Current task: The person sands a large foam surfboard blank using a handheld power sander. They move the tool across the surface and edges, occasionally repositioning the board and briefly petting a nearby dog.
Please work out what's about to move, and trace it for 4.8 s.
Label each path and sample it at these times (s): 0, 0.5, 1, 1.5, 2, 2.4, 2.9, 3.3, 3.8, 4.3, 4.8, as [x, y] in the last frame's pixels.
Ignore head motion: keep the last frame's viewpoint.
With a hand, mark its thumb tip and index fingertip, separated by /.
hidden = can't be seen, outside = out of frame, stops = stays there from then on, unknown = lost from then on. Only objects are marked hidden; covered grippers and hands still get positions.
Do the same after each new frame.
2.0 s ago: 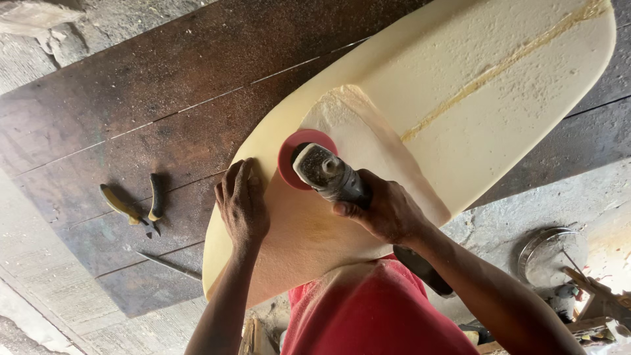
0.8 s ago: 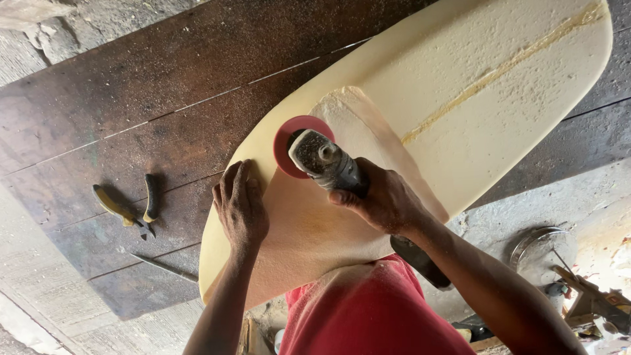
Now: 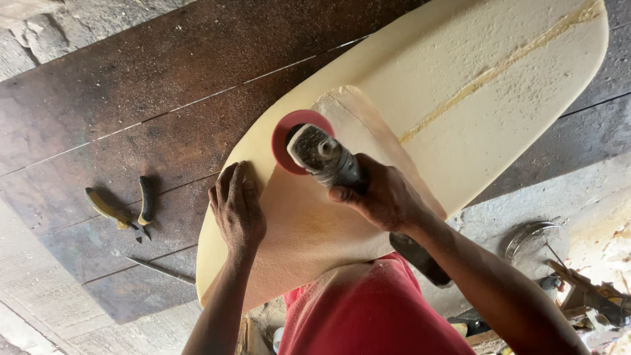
large cream foam blank: [390, 151] [389, 144] [389, 142] [386, 148] [369, 162] [380, 156] [394, 173] [388, 176] [371, 167] [350, 133] [317, 153]
cordless sander with red disc: [338, 170] [343, 152] [355, 157] [348, 171] [414, 172] [509, 261] [539, 273] [552, 278] [547, 277] [553, 302] [550, 308]
left hand: [244, 183]/[243, 164] [242, 181]/[241, 164] [242, 180]/[241, 164] [241, 184]/[238, 166] [242, 184]/[239, 166] [251, 166]/[244, 156] [283, 319]/[297, 311] [283, 320]/[299, 290] [248, 310]/[266, 274] [192, 271]/[200, 243] [162, 293]/[175, 242]
right hand: [329, 195]/[346, 174] [329, 174]/[350, 157] [344, 179]/[359, 165] [334, 194]/[354, 178] [401, 195]/[419, 174] [485, 271]/[493, 264] [516, 280]/[520, 269] [527, 285]/[531, 272] [521, 285]/[529, 270] [528, 313]/[537, 296] [531, 331]/[538, 299]

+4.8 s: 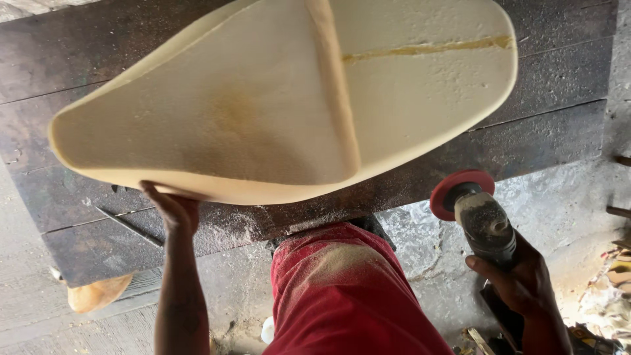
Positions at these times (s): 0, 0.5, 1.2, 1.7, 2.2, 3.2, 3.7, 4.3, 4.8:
large cream foam blank: [294, 89] [302, 97] [281, 97] [305, 98] [304, 99] [325, 115] [290, 122] [284, 128] [285, 128]
cordless sander with red disc: [491, 240] [505, 254] [487, 247] [500, 249] [494, 275] [511, 214] [393, 218] [369, 237] [369, 229]
left hand: [130, 178]/[152, 162] [138, 203]/[160, 181] [108, 191]/[146, 165] [161, 187]/[188, 191] outside [284, 79]/[258, 41] [238, 102]/[217, 75] [237, 107]/[216, 80] [233, 109]/[217, 80]
right hand: [474, 261]/[482, 235] [485, 271]/[491, 254] [467, 263]/[478, 245] [480, 263]/[486, 248] [474, 286]/[485, 275] [491, 228]/[508, 205] [382, 240]/[398, 194] [358, 262]/[379, 223] [357, 253]/[377, 213]

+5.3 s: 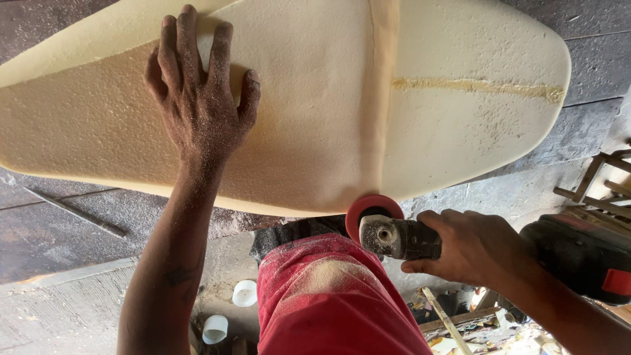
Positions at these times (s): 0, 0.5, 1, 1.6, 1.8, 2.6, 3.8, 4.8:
large cream foam blank: [298, 103] [291, 89] [280, 70] [270, 52] [268, 47] [254, 41] [312, 101] [409, 236]
cordless sander with red disc: [416, 240] [420, 214] [426, 181] [435, 136] [438, 121] [451, 50] [535, 271] hidden
left hand: [241, 72]/[220, 29] [240, 65]/[214, 21] [239, 57]/[212, 8] [238, 48]/outside [238, 47]/outside [239, 49]/outside [250, 72]/[218, 19] [505, 280]/[428, 246]
right hand: [406, 271]/[423, 223] [408, 246]/[426, 200] [418, 214]/[435, 166] [427, 171]/[448, 123] [431, 156]/[449, 105] [445, 87]/[473, 43] [518, 288]/[521, 284] [500, 344]/[490, 336]

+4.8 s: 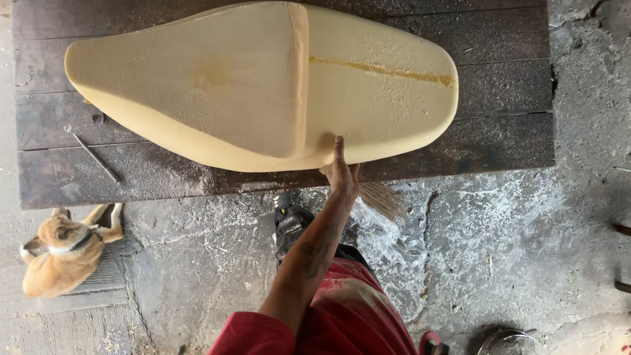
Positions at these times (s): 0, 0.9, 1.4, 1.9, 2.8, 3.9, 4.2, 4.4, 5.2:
large cream foam blank: [264, 87] [297, 49] [285, 61] [293, 47] [333, 39] [334, 49] [335, 52] stops
cordless sander with red disc: hidden [433, 328] [365, 312] [367, 313] [343, 127] [347, 118] [353, 124] [362, 125] [375, 124]
left hand: [340, 127]/[318, 152] [252, 86]/[208, 70] [206, 53]/[215, 23] [230, 11]/outside [278, 39]/[262, 18] [278, 44]/[262, 25] stops
right hand: [429, 305]/[426, 308] [410, 302]/[407, 306] [362, 296]/[363, 303] [362, 300]/[364, 306] [334, 123]/[341, 134] [341, 114]/[347, 129] [346, 122]/[353, 134] [354, 123]/[358, 133] [365, 128]/[375, 129]

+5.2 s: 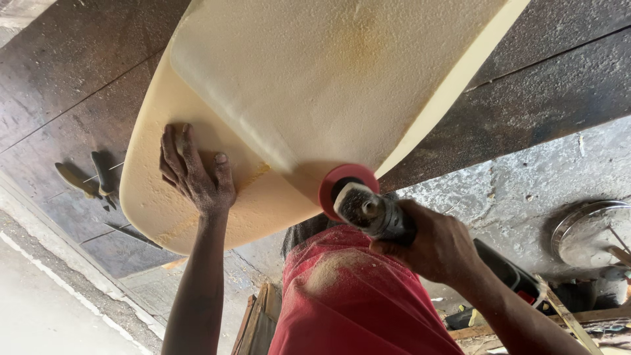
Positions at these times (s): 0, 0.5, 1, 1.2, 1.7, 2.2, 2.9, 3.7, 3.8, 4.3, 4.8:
large cream foam blank: [301, 104] [300, 103] [297, 102] [298, 103] [298, 101] [299, 101] [301, 98] [300, 95] [300, 94] [297, 90] [296, 88]
cordless sander with red disc: [386, 219] [381, 222] [346, 241] [345, 239] [354, 233] [358, 224] [347, 217] [336, 222] [330, 226] [337, 207] [314, 212]
left hand: [221, 151]/[186, 123] [220, 152]/[186, 124] [217, 152]/[184, 125] [216, 152]/[185, 126] [218, 150]/[184, 125] [216, 150]/[185, 125] [214, 148]/[183, 123] [213, 147]/[182, 123] [214, 148]/[183, 122] [209, 145]/[177, 121] [208, 145]/[177, 119]
right hand: [372, 251]/[388, 214] [370, 252]/[383, 215] [334, 272]/[348, 233] [330, 271]/[347, 232] [343, 262]/[357, 228] [341, 252]/[359, 216] [330, 247]/[350, 210] [323, 251]/[341, 213] [312, 255]/[333, 217] [314, 236]/[337, 198] [295, 239]/[318, 209]

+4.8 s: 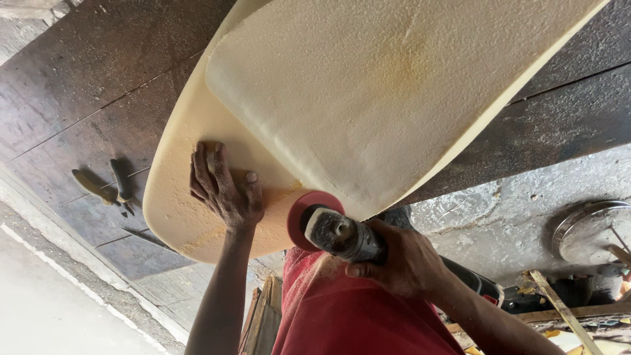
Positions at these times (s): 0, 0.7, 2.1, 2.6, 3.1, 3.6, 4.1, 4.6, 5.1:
large cream foam blank: [340, 113] [339, 111] [333, 94] [331, 88] [329, 88] [325, 86] [315, 108] [317, 135] [313, 122]
cordless sander with red disc: [360, 243] [352, 236] [328, 209] [312, 203] [302, 197] [315, 203] [362, 245] [407, 265] [309, 239]
left hand: [251, 172]/[218, 144] [246, 169]/[215, 142] [224, 160]/[211, 138] [223, 157]/[210, 136] [220, 156]/[209, 135] [219, 155]/[206, 135] [165, 113]/[152, 94] [185, 145]/[168, 128] [180, 139]/[164, 122]
right hand: [347, 274]/[360, 236] [338, 265]/[353, 228] [308, 236]/[330, 204] [289, 229]/[313, 199] [277, 220]/[304, 194] [289, 227]/[315, 196] [343, 271]/[366, 237] [392, 287]/[405, 263] [286, 271]/[317, 236]

